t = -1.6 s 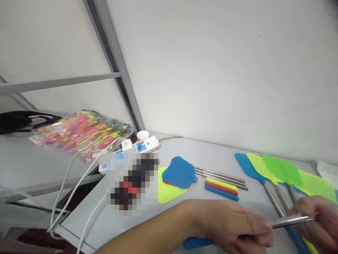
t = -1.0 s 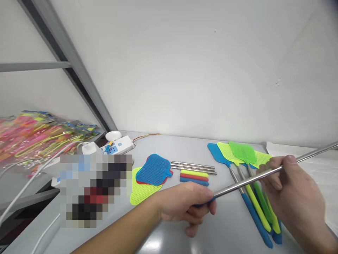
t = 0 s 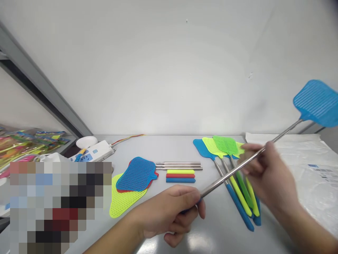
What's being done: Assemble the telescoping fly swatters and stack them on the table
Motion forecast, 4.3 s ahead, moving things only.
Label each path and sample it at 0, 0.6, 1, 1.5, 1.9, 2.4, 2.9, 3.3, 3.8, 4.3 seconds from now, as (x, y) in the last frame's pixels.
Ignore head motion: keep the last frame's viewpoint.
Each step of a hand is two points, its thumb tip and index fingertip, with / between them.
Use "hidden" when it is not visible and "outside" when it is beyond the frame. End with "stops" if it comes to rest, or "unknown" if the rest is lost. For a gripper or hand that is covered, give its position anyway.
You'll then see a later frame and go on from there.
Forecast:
blue telescoping fly swatter: (256, 154) (226, 160) (217, 167) (222, 170) (203, 163) (237, 165) (248, 171) (249, 171) (249, 170) (244, 162)
left hand: (202, 193)/(202, 217) (195, 187)/(196, 208) (192, 184)/(193, 207) (203, 191)/(201, 209) (193, 178)/(198, 198) (210, 196)/(217, 216) (208, 194)/(207, 210) (204, 191)/(204, 207) (205, 189)/(204, 205) (204, 204)/(198, 212)
right hand: (266, 145)/(248, 151) (258, 142)/(257, 159) (254, 150)/(258, 164) (237, 156)/(244, 170) (222, 178)/(212, 175) (233, 175)/(241, 192) (243, 162)/(250, 175) (244, 164)/(251, 177) (246, 163)/(252, 178) (215, 168)/(227, 177)

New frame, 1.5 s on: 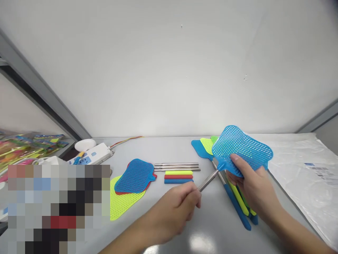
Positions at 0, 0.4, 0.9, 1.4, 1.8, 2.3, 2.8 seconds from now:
blue telescoping fly swatter: (218, 170) (199, 164) (232, 164) (245, 170) (246, 170) (246, 170) (240, 161)
left hand: (200, 191)/(198, 209) (189, 178)/(195, 198) (206, 196)/(214, 216) (205, 194)/(204, 210) (201, 191)/(201, 207) (202, 189)/(201, 205) (201, 204)/(195, 212)
right hand: (233, 156)/(239, 170) (218, 178)/(209, 175) (229, 175)/(237, 191) (240, 161)/(247, 174) (241, 164)/(248, 177) (243, 163)/(249, 178) (212, 168)/(224, 177)

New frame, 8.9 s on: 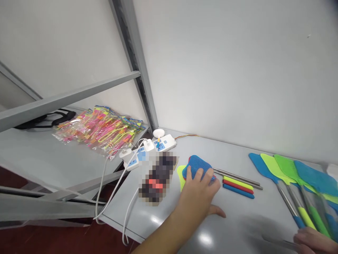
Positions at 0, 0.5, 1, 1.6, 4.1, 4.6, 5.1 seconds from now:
telescoping metal rod: hidden hidden outside (297, 200) hidden (263, 211) (258, 208)
blue handle grip: (239, 192) (242, 195) (240, 202) (243, 208) hidden (234, 213) (236, 213)
left hand: (227, 219)/(217, 182) (235, 206)/(228, 195) (245, 209)/(242, 202) (261, 220)/(244, 210) (212, 213)/(198, 173) (219, 216)/(203, 177) (219, 215)/(207, 181)

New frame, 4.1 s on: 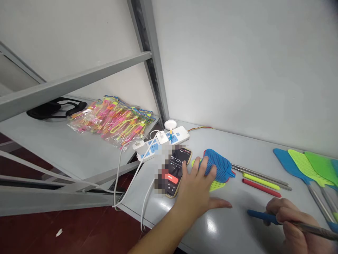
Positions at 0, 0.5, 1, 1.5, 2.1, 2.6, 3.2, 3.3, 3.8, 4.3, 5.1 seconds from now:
telescoping metal rod: hidden (305, 219) (295, 213) outside (295, 204) (291, 202) (255, 198) (236, 189) (221, 191) (220, 191) (250, 207)
blue handle grip: hidden (264, 216) (265, 215) (287, 213) (264, 211) (257, 202) (231, 242) (223, 241) (219, 243) (217, 246) outside
blue mesh swatter head: (218, 165) (218, 165) (218, 165) (218, 165) (218, 165) (218, 165) (218, 165) (218, 165) (215, 164) (218, 164) (304, 181)
left hand: (234, 211)/(216, 167) (242, 215)/(222, 173) (242, 214)/(227, 177) (261, 220)/(252, 210) (248, 222)/(246, 231) (240, 209)/(237, 217) (262, 196)/(258, 217) (240, 185)/(240, 206) (221, 183)/(226, 204) (222, 186)/(225, 202) (250, 211)/(256, 220)

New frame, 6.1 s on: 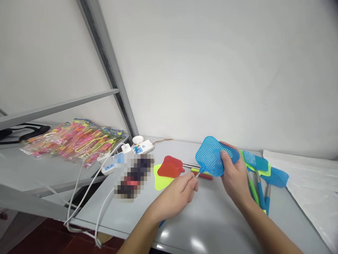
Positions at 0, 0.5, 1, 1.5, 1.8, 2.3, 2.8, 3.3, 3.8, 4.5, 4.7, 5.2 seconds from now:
telescoping metal rod: (194, 179) (213, 170) (237, 167) (251, 162) (271, 168) (276, 162) (280, 160) (288, 166) (274, 167) (241, 183) (230, 175) (225, 173)
blue handle grip: (164, 221) (193, 195) (195, 209) (191, 205) (189, 201) hidden hidden hidden hidden hidden hidden (187, 192)
blue mesh swatter head: (215, 156) (235, 150) (271, 137) (310, 125) outside outside outside outside outside (285, 170) (270, 158) (254, 159)
left hand: (199, 177)/(198, 191) (222, 164)/(221, 175) (227, 180)/(224, 192) (229, 181)/(220, 193) (229, 185)/(218, 196) (222, 180)/(216, 190) (225, 181)/(216, 190) (221, 181)/(212, 191) (219, 180)/(212, 191) (229, 185)/(217, 197) (223, 179)/(212, 191) (220, 175)/(210, 187)
right hand: (223, 149)/(221, 143) (224, 158)/(231, 177) (242, 153)/(237, 163) (261, 149)/(252, 160) (299, 148)/(285, 158) (288, 150)/(277, 160) (266, 155)/(257, 164) (268, 162)/(250, 160) (280, 160)/(260, 154) (249, 167)/(231, 165) (270, 158)/(250, 155) (261, 157)/(253, 154)

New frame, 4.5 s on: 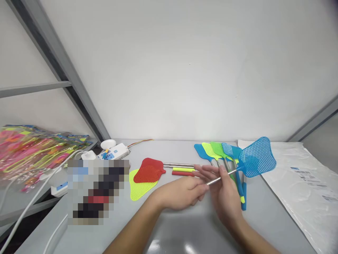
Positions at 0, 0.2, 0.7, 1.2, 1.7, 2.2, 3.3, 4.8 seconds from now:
telescoping metal rod: (219, 179) (209, 172) (203, 171) (194, 164) (202, 163) (222, 167) stops
blue handle grip: hidden hidden (166, 200) (185, 188) (217, 188) (231, 195) hidden (226, 185)
blue mesh swatter head: (257, 157) (243, 148) (229, 152) (211, 135) (186, 132) (212, 147) (211, 151) (211, 151)
neon yellow mesh swatter head: (140, 186) (140, 186) (140, 186) (140, 186) (140, 186) (140, 186) (140, 186) (144, 192)
telescoping metal rod: (182, 167) (182, 167) (182, 167) (182, 167) (182, 167) (182, 167) (175, 168) (188, 186)
left hand: (209, 183)/(199, 199) (202, 178)/(193, 192) (200, 173)/(191, 188) (195, 161)/(196, 177) (205, 168)/(209, 170) (213, 190)/(211, 197) (172, 183)/(171, 181) (152, 206)/(156, 194)
right hand: (227, 160)/(210, 161) (243, 148)/(226, 147) (236, 148)/(229, 146) (214, 162)/(205, 156) (215, 189)/(211, 179) (231, 178)/(232, 177) (173, 164)/(176, 166) (182, 184)/(183, 182)

